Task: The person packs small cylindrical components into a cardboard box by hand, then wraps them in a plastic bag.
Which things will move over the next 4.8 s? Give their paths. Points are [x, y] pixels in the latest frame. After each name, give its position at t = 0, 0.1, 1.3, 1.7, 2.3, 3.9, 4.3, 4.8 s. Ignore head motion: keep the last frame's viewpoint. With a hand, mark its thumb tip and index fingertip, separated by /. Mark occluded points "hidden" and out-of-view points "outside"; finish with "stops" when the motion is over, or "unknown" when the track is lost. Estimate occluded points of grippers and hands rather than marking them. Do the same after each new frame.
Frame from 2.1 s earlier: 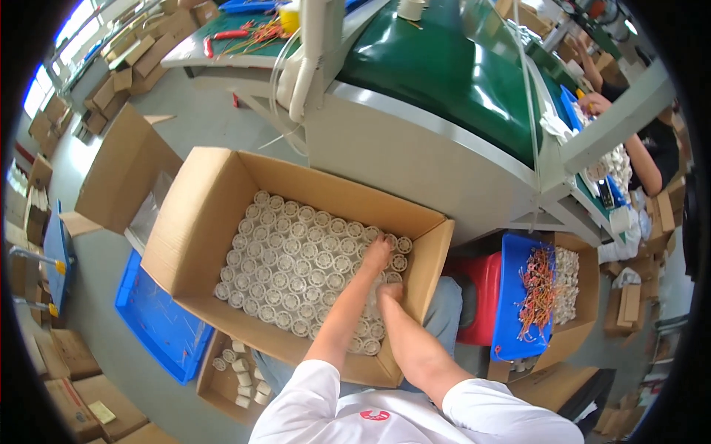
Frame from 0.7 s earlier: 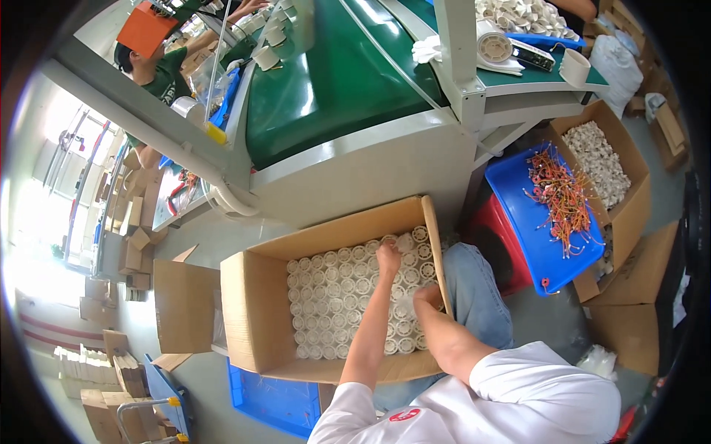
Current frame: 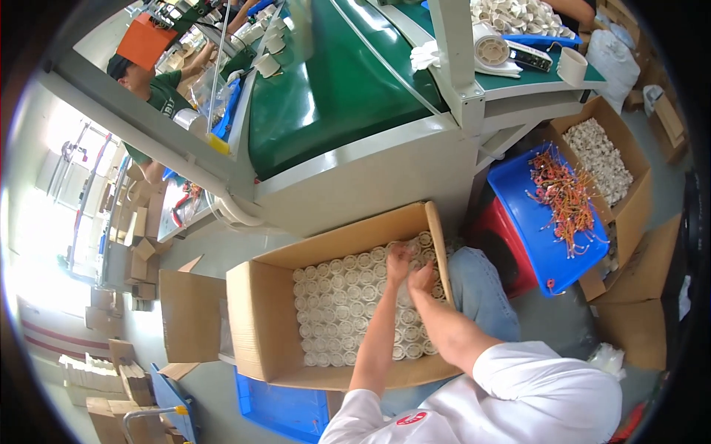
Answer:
bunch of clear plastic wrap: [416, 264] [423, 258] [410, 267] [401, 285] [401, 300] [422, 308] [411, 302] [409, 311]
left hand: [410, 251]/[408, 249] [414, 254]/[412, 252] [401, 258]/[397, 256] [389, 245]/[389, 246] [392, 275]/[391, 271] [404, 283]/[401, 280] [392, 281]/[388, 279] [403, 302]/[400, 301]
right hand: [418, 265]/[427, 261] [423, 263]/[433, 260] [415, 266]/[416, 265] [405, 285]/[408, 281] [406, 289]/[408, 289] [435, 307]/[442, 301] [421, 301]/[425, 295] [407, 306]/[409, 301]

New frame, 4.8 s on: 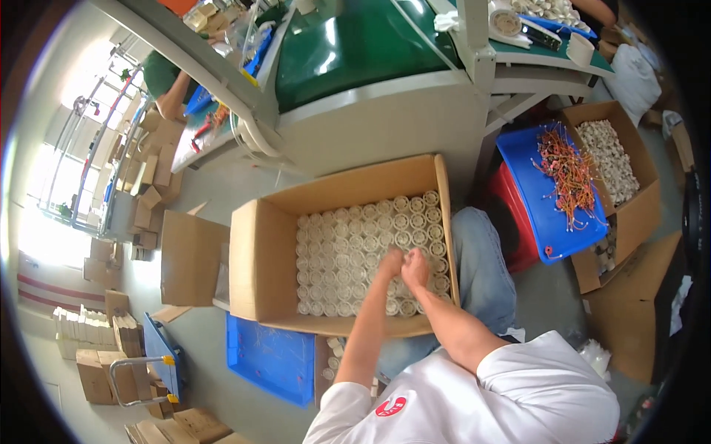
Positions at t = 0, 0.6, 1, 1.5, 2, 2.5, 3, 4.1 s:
bunch of clear plastic wrap: [409, 264] [438, 299] [418, 259] [434, 291] [436, 276] [440, 294] [444, 280] [438, 307]
left hand: [403, 258]/[401, 257] [408, 272]/[407, 271] [410, 272]/[411, 268] [412, 277]/[415, 269] [410, 277]/[409, 273] [414, 281]/[416, 277] [411, 293]/[413, 287] [415, 315]/[416, 311]
right hand: [408, 259]/[410, 255] [444, 281]/[450, 282] [420, 254]/[424, 248] [422, 268]/[426, 265] [428, 256]/[434, 252] [429, 285]/[433, 279] [425, 278]/[432, 271] [432, 304]/[435, 295]

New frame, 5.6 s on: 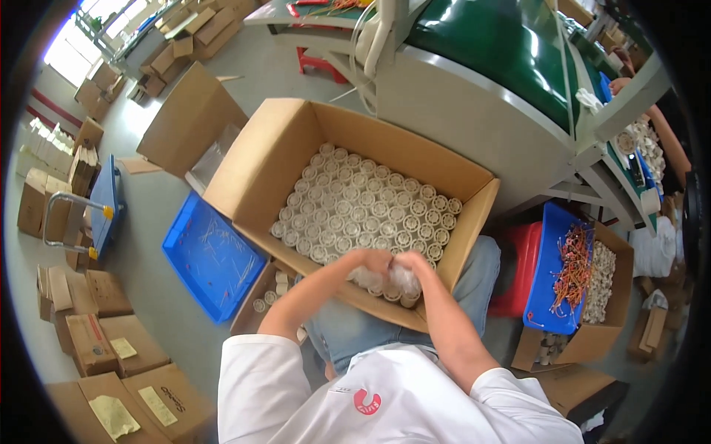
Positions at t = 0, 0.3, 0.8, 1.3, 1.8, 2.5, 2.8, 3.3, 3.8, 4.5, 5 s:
bunch of clear plastic wrap: [402, 279] [392, 266] [395, 267] [392, 264] [389, 259] [390, 270] [382, 258] [395, 263] [396, 253] [383, 242] [359, 254]
bunch of clear plastic wrap: [369, 277] [358, 271] [350, 276] [352, 273] [348, 273] [347, 262] [350, 266] [349, 267] [354, 264] [346, 262] [311, 259]
left hand: [397, 272]/[398, 265] [357, 262]/[358, 258] [353, 271]/[354, 269] [355, 267]/[352, 257] [351, 267]/[351, 261] [352, 256]/[354, 250] [354, 253]/[357, 249] [354, 259]/[351, 252] [352, 255]/[353, 249] [350, 257]/[348, 245] [330, 245]/[325, 239]
right hand: [401, 259]/[406, 257] [389, 257]/[388, 253] [373, 279]/[371, 279] [372, 262]/[370, 259] [397, 250]/[399, 239] [374, 269]/[375, 264] [384, 250]/[383, 247] [382, 254]/[384, 247] [390, 239]/[393, 230] [377, 225]/[383, 220] [366, 247]/[365, 235]

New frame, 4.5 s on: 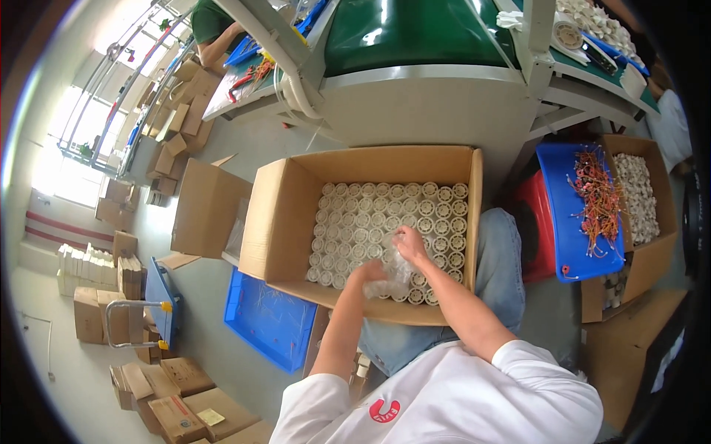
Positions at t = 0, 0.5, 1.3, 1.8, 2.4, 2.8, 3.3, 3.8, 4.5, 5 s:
bunch of clear plastic wrap: [400, 258] [385, 277] [387, 277] [378, 296] [382, 276] [371, 272] [385, 257] [411, 255] [398, 229] [407, 234]
bunch of clear plastic wrap: [380, 287] [349, 297] [372, 298] [363, 303] [362, 288] [355, 290] [356, 278] [364, 284] [378, 268] [386, 271]
left hand: [381, 282]/[377, 272] [360, 279]/[355, 274] [364, 291]/[361, 286] [366, 296]/[367, 290] [360, 276]/[355, 271] [355, 277]/[348, 272] [354, 269]/[348, 266] [356, 273]/[353, 270] [369, 259]/[367, 256] [378, 262]/[377, 260]
right hand: [387, 245]/[392, 238] [387, 268]/[382, 257] [366, 264]/[365, 259] [372, 284]/[372, 281] [378, 265]/[376, 262] [366, 258]/[368, 251] [380, 249]/[383, 245] [407, 250]/[408, 238] [399, 213]/[403, 206] [403, 223]/[406, 218]

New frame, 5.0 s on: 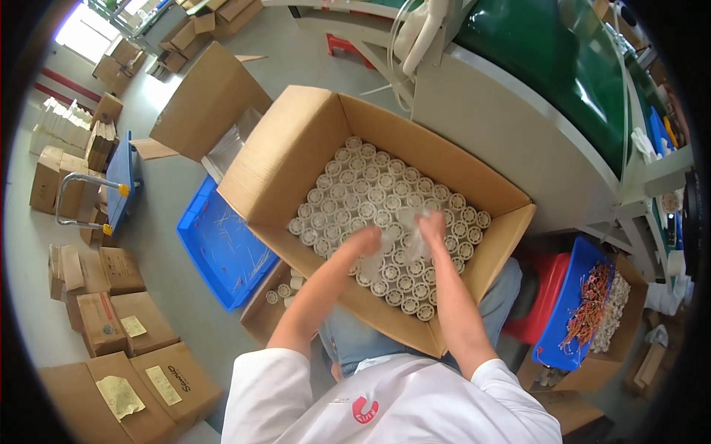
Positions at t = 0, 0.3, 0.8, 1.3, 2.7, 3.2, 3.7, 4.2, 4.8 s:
bunch of clear plastic wrap: [417, 232] [413, 228] [412, 231] [430, 235] [433, 223] [426, 218] [436, 192] [422, 227] [435, 262]
bunch of clear plastic wrap: [377, 254] [389, 229] [384, 233] [400, 224] [413, 207] [408, 211] [371, 186] [358, 229] [380, 229]
left hand: [374, 242]/[373, 239] [382, 218]/[378, 210] [379, 224]/[378, 221] [392, 214]/[391, 209] [415, 199]/[414, 188] [410, 199]/[402, 195] [366, 170]/[370, 176] [351, 225]/[351, 219] [394, 214]/[390, 204]
right hand: [420, 219]/[424, 215] [411, 211]/[416, 204] [408, 210]/[408, 207] [426, 217]/[435, 211] [437, 204]/[442, 199] [425, 200]/[431, 195] [440, 183]/[438, 178] [381, 226]/[386, 205] [443, 239]/[451, 228]

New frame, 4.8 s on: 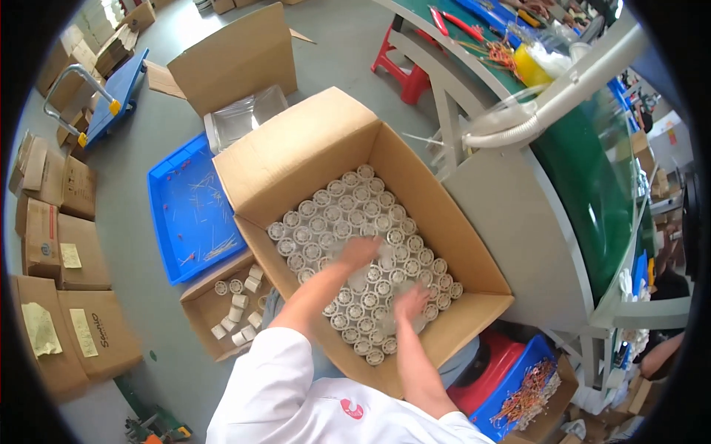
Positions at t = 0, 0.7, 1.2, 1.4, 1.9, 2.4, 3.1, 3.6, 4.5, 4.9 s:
bunch of clear plastic wrap: [398, 313] [405, 259] [404, 254] [408, 252] [394, 240] [405, 243] [399, 226] [395, 221] [367, 188] [370, 194]
bunch of clear plastic wrap: [358, 264] [375, 266] [355, 256] [363, 256] [361, 257] [374, 232] [353, 234] [343, 263] [365, 245] [352, 242]
left hand: [376, 255]/[376, 244] [376, 246]/[380, 239] [358, 239]/[364, 228] [362, 239]/[367, 231] [360, 238]/[361, 229] [372, 213]/[374, 205] [355, 218]/[356, 209] [359, 256]/[359, 248] [366, 235]/[367, 231] [352, 225]/[354, 220]
right hand: [413, 294]/[425, 287] [408, 229]/[415, 227] [405, 230]/[413, 228] [404, 230]/[410, 226] [400, 209]/[405, 206] [403, 222]/[407, 216] [395, 208]/[395, 204] [389, 200]/[393, 195] [369, 167]/[372, 159] [369, 177]/[372, 173]

